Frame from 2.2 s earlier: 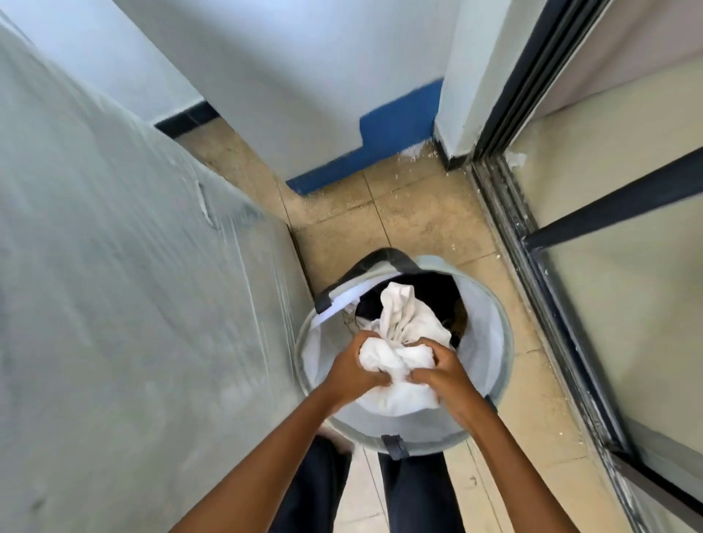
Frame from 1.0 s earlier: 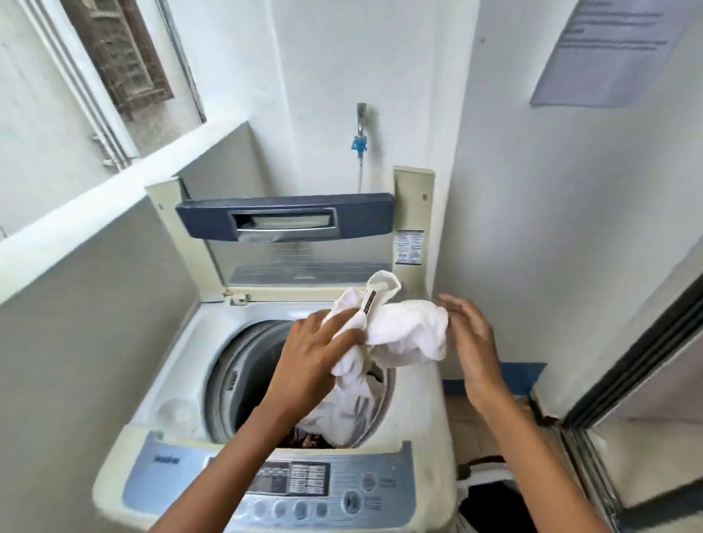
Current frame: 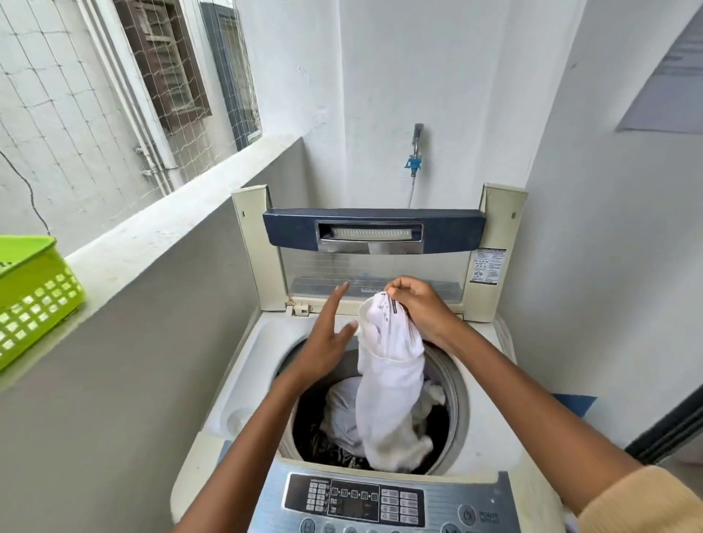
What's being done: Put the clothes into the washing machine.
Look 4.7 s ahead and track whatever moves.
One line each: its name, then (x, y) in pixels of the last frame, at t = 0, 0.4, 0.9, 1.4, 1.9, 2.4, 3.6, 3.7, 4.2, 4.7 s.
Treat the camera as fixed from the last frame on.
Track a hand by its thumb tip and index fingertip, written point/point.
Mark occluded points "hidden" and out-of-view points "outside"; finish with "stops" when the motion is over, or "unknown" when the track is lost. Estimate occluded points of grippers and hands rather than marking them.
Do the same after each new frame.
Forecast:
white T-shirt: (390, 379) (373, 363) (357, 351) (376, 340) (376, 330) (356, 401) hidden hidden hidden (379, 431)
white T-shirt: outside outside outside outside outside outside outside outside outside (629, 525)
left hand: (357, 325)/(349, 284) (363, 291)/(355, 294) (323, 265)/(321, 272) (279, 271)/(275, 268) (281, 238)/(278, 254) (330, 361)/(322, 369) outside outside outside (617, 513)/(587, 480)
right hand: (388, 292)/(384, 296) (399, 264)/(398, 264) (395, 311)/(391, 307) (451, 221)/(456, 225) (483, 225)/(481, 238) (414, 354)/(423, 357) outside outside outside outside

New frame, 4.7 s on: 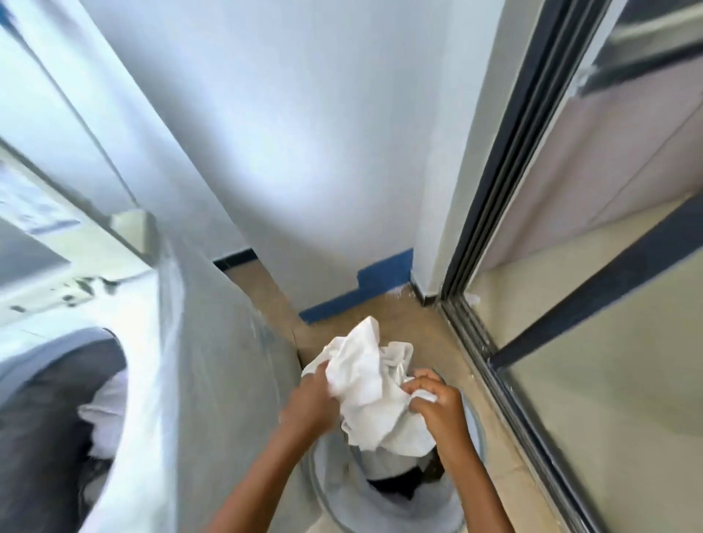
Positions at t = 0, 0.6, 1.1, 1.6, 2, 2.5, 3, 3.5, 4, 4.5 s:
white T-shirt: (371, 390) outside outside outside outside outside (77, 420) (85, 401) stops
dark drawstring pants: (400, 484) (400, 484) (400, 484) (400, 484) (400, 484) (400, 484) (400, 484) (400, 484) (400, 484) (393, 375)
left hand: (351, 391)/(337, 354) outside unknown

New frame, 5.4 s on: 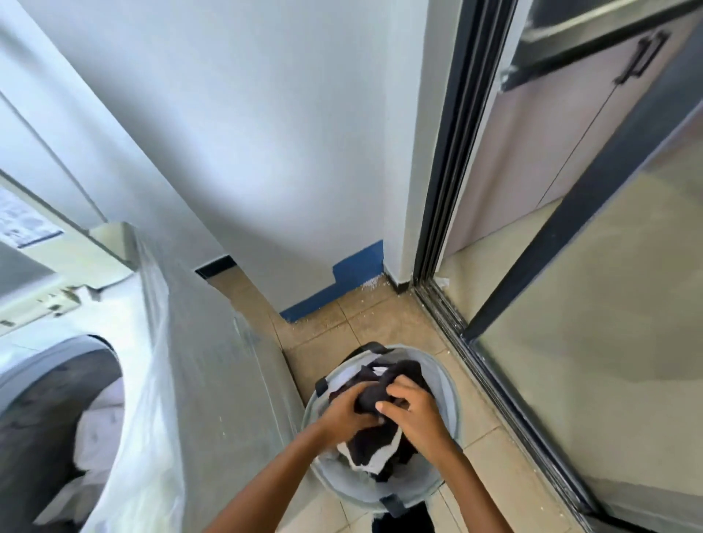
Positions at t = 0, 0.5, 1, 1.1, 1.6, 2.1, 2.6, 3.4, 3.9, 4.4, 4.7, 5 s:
dark drawstring pants: (379, 412) (325, 358) (349, 371) (365, 380) (376, 411) (349, 437) (84, 329) outside outside outside outside outside
cream buttoned garment: (379, 453) (354, 424) (349, 419) (348, 428) (325, 470) (366, 417) stops
left hand: (382, 422)/(379, 384) (306, 330)/(318, 328) (221, 360)/(243, 343) (222, 370)/(247, 364) (188, 364)/(232, 332) (332, 464)/(330, 340) outside outside outside outside unknown
right hand: (379, 403)/(376, 389) (424, 428)/(405, 387) (433, 393)/(418, 380) (433, 384)/(417, 375) (455, 374)/(441, 342) (353, 352)/(340, 342) (323, 420)/(290, 268) (73, 383)/(73, 375) unknown

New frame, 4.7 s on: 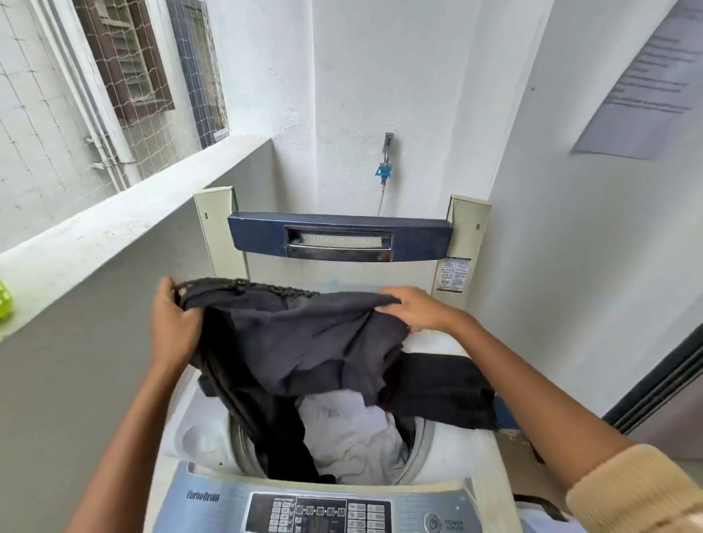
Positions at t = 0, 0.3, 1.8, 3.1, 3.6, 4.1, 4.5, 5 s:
dark drawstring pants: (313, 352) (323, 384) (352, 311) (373, 449) stops
cream buttoned garment: outside outside outside outside outside outside outside (565, 473)
left hand: (194, 300)/(193, 295) (209, 311)/(203, 312) (263, 243)/(274, 210) (586, 473)/(580, 479) outside outside outside (613, 444)/(611, 427)
right hand: (377, 305)/(367, 300) (379, 334)/(390, 333) (457, 216)/(446, 203) outside outside outside outside (643, 475)/(638, 439)

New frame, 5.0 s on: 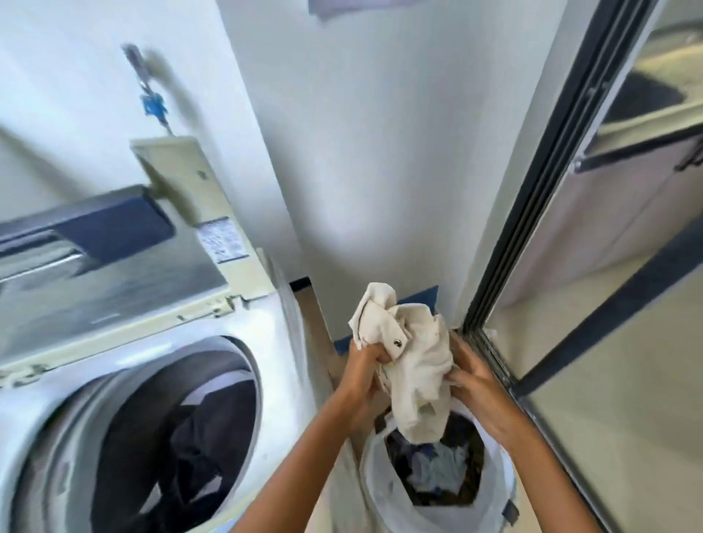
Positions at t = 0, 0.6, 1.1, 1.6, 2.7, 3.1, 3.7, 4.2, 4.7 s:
cream buttoned garment: (406, 360) (155, 379) (96, 437) (111, 413) (94, 468) (19, 515) (72, 455) (117, 454) (117, 454)
left hand: (389, 364)/(397, 335) outside/(24, 397) outside outside outside outside outside (20, 468)/(21, 427) (343, 348)/(360, 344)
right hand: (427, 376)/(433, 328) (100, 392)/(91, 358) (63, 388)/(37, 405) (111, 306)/(94, 334) (87, 377)/(73, 370) outside (59, 358)/outside (172, 392)/(150, 375) (431, 399)/(417, 398)

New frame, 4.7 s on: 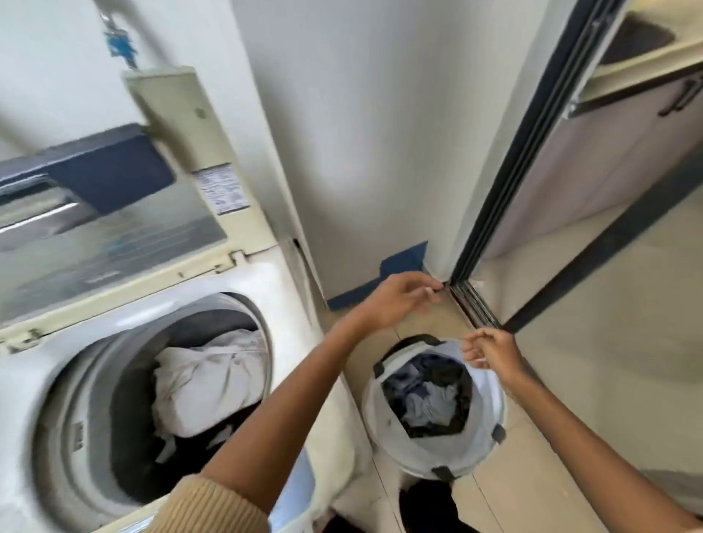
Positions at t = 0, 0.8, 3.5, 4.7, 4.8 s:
grey and blue striped sweater: (428, 403) (448, 401) (130, 352) (127, 379) (127, 379)
left hand: (425, 291)/(435, 291) (440, 395)/(444, 398) outside outside outside
right hand: (480, 348)/(469, 345) (463, 402)/(463, 398) (159, 236)/(153, 239) (194, 300)/(186, 235) (194, 287)/(198, 225)

